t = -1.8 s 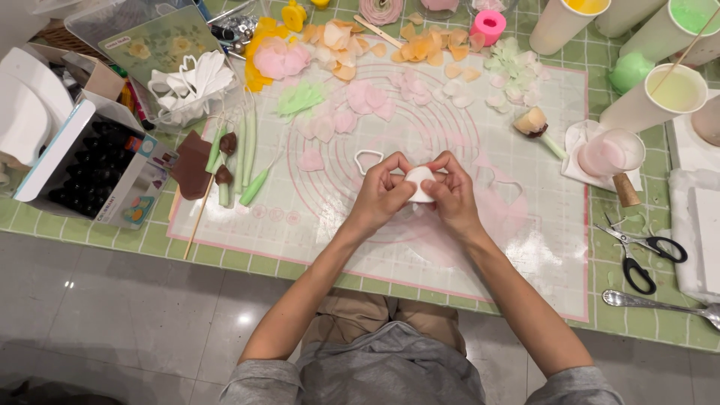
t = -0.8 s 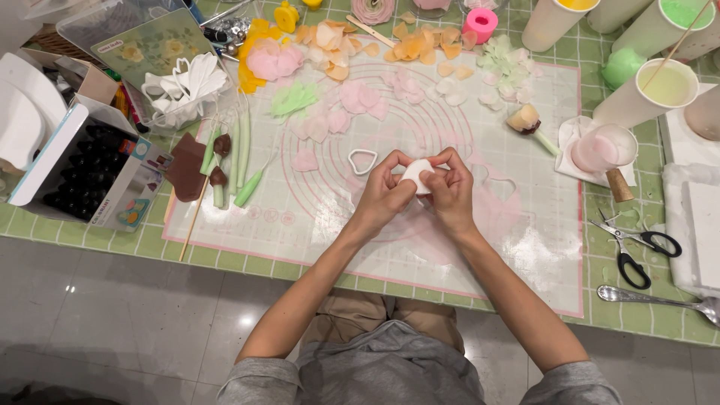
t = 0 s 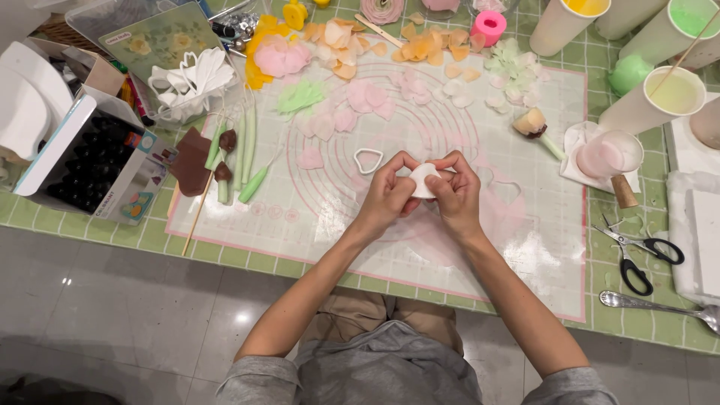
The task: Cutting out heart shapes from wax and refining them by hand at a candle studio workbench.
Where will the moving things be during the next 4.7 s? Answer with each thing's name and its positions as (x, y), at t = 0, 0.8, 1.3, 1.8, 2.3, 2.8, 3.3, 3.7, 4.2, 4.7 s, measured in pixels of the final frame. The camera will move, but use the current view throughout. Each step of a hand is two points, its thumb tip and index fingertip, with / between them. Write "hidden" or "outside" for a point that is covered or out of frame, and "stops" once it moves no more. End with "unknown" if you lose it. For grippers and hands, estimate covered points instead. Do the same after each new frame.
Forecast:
white petal mold, upper half: (424, 181) (414, 176) (420, 184) (420, 182) (415, 171) (414, 165) (383, 177) hidden hidden hidden
white petal mold, lower half: hidden hidden hidden hidden hidden (426, 163) (417, 176) (418, 181) (419, 170) hidden
thin pink wax heart petal: hidden hidden hidden hidden hidden hidden (414, 177) (416, 183) (403, 172) (391, 179)
left hand: (413, 181)/(421, 177) (412, 173)/(404, 175) (418, 179)/(411, 177) (417, 178)/(411, 173) (410, 178)/(408, 166) (408, 178)/(394, 138) (391, 194)/(384, 160) (383, 189)/(382, 165) (391, 172)/(386, 166) (386, 174)/(385, 171)
right hand: (433, 175)/(435, 170) (426, 180)/(429, 179) (432, 184)/(432, 179) (431, 182)/(435, 175) (433, 173)/(423, 162) (428, 170)/(424, 148) (430, 174)/(415, 159) (438, 175)/(409, 165) (432, 168)/(415, 146) (400, 196)/(402, 188)

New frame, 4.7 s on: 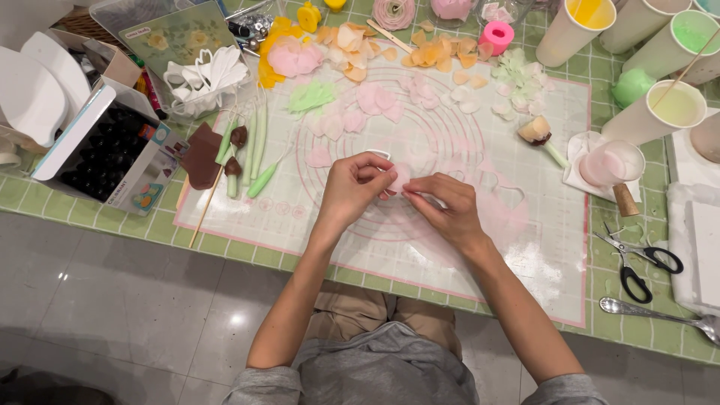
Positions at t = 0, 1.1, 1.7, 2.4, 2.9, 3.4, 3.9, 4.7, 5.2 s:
white heart-shaped cutter: (378, 160) (378, 160) (392, 154) (500, 201) (495, 196) (500, 204) (497, 202) (493, 199) (492, 197)
thin pink wax heart petal: (398, 178) (344, 126) hidden hidden hidden hidden hidden hidden hidden
left hand: (393, 173)/(392, 170) (357, 123)/(351, 124) (383, 161)/(377, 137) (455, 204)/(507, 176) (457, 201)/(494, 187) (473, 208)/(473, 204) (482, 210)/(477, 210) (475, 195)/(482, 197) (465, 196)/(465, 198)
right hand: (407, 195)/(410, 187) (446, 167)/(447, 157) (592, 203)/(589, 198) (504, 223)/(504, 201) (484, 220)/(489, 195) (485, 222)/(487, 207) (480, 224)/(486, 217) (478, 225)/(485, 215) (477, 224)/(481, 215)

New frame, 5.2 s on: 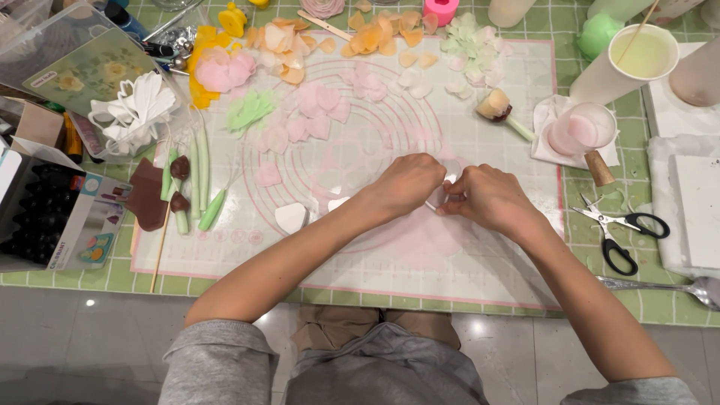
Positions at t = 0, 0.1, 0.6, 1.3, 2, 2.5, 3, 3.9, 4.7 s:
white heart-shaped cutter: (438, 199) (436, 198) (439, 187) (451, 192) (446, 194) (444, 202) (439, 197) (390, 146) (383, 150)
left hand: (430, 183)/(431, 184) (430, 184)/(432, 185) (422, 181)/(425, 174) (444, 197)/(444, 180) (431, 206)/(443, 191) (434, 201)/(440, 199) (422, 197)/(441, 195) (396, 148)/(396, 137) (392, 150)/(390, 139)
right hand: (445, 213)/(449, 201) (443, 214)/(447, 200) (445, 210)/(448, 194) (449, 222)/(456, 169) (449, 223)/(455, 174) (446, 215)/(447, 204) (443, 212)/(448, 203) (411, 161)/(409, 151) (401, 161)/(395, 143)

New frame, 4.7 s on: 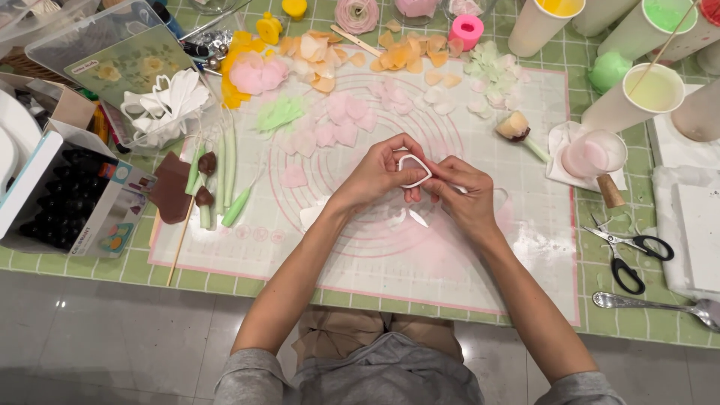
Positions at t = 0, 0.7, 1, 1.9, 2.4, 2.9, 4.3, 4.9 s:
white heart-shaped cutter: (413, 171) (414, 172) (411, 172) (365, 182) (341, 187) stops
white petal mold, upper half: (312, 217) (312, 217) (312, 217) (312, 217) (312, 217) (312, 217) (333, 207) (414, 182)
white petal mold, lower half: hidden (463, 184) (464, 184) (450, 197) (442, 204) (441, 204) (413, 181) hidden
thin pink wax heart petal: (413, 171) (415, 175) (420, 180) (413, 183) (439, 203) (440, 203) (413, 182) hidden
left hand: (423, 171)/(421, 161) (420, 166)/(432, 152) (418, 163)/(432, 152) (407, 180)/(399, 172) (439, 201)/(431, 194) (435, 200)/(428, 199) (339, 234)/(328, 197) (416, 210)/(415, 172)
right hand: (427, 182)/(423, 165) (434, 175)/(428, 168) (433, 178)/(427, 180) (431, 182)/(425, 181) (482, 158)/(419, 160) (475, 161)/(419, 161) (436, 179)/(412, 168) (434, 179)/(412, 170)

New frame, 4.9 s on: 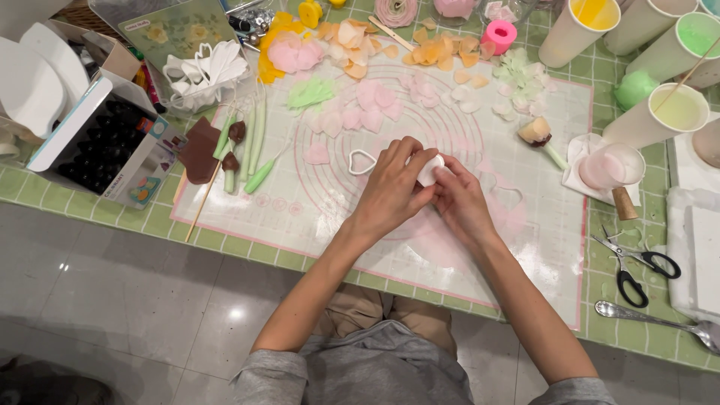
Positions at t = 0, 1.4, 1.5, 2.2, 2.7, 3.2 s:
white petal mold, upper half: (430, 170) (437, 177) (448, 169) (460, 168) stops
left hand: (431, 190)/(434, 153) (436, 187)/(436, 170) (447, 178)/(446, 166) (452, 166)/(455, 164) (454, 165)/(455, 161) (450, 170)/(460, 157)
right hand: (450, 166)/(430, 157) (439, 184)/(443, 178) (451, 178)/(455, 169) (465, 171)/(463, 158) (463, 168)/(466, 159) (468, 162)/(473, 155)

